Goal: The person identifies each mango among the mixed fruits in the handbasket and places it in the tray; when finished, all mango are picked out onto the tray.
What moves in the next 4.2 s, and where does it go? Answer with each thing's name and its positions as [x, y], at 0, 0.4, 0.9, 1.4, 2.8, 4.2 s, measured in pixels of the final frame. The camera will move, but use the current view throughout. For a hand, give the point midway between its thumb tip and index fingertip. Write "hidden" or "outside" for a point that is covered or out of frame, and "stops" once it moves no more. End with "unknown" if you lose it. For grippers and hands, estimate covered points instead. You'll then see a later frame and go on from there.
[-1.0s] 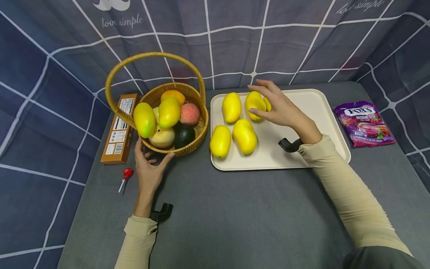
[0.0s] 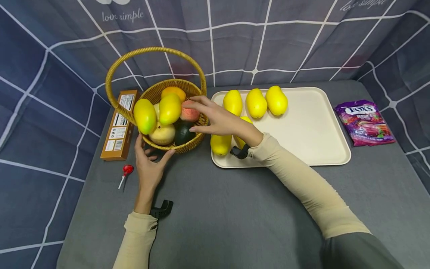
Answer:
yellow mango: [170, 108] [170, 108] [168, 112] [169, 112] [222, 116] [272, 133]
right hand: [184, 117] [163, 112] [157, 112] [159, 112] [217, 124] [269, 140]

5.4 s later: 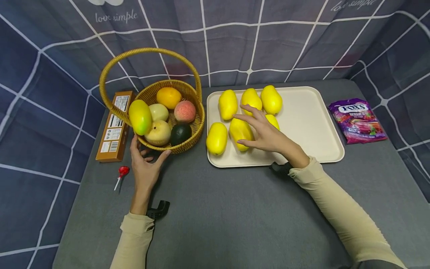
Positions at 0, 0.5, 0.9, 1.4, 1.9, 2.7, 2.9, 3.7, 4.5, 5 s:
yellow mango with green tip: [140, 117] [140, 117] [140, 117] [140, 117] [140, 117] [140, 116] [142, 114] [169, 113] [218, 110] [269, 107]
right hand: [236, 130] [197, 128] [177, 125] [152, 119] [131, 120] [129, 120] [132, 119] [163, 119] [215, 117] [268, 115]

